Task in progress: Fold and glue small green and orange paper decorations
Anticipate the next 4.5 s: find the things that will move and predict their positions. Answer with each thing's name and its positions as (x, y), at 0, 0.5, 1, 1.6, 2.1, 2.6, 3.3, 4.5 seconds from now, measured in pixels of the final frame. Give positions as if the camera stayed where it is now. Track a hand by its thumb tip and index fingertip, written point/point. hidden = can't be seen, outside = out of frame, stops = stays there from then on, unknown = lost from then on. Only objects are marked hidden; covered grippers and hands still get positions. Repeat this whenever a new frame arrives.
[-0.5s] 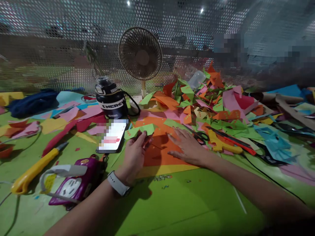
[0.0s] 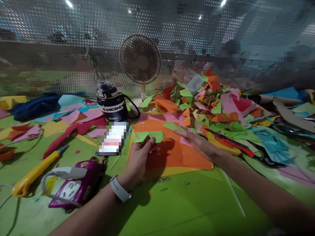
green folded paper decoration with orange dots: (148, 136) (159, 144) (159, 146) (160, 146) (160, 146) (160, 146) (160, 146) (169, 152)
left hand: (156, 139)/(154, 140) (170, 149)/(170, 157) (170, 150)/(170, 162) (171, 151)/(169, 160) (171, 151)/(169, 162) (171, 152)/(169, 163) (173, 152)/(171, 158) (179, 161)/(178, 158)
right hand: (185, 132)/(172, 131) (178, 146)/(166, 139) (171, 158)/(164, 140) (172, 159)/(164, 141) (171, 161)/(164, 141) (175, 156)/(165, 141) (172, 160)/(165, 142) (176, 148)/(173, 150)

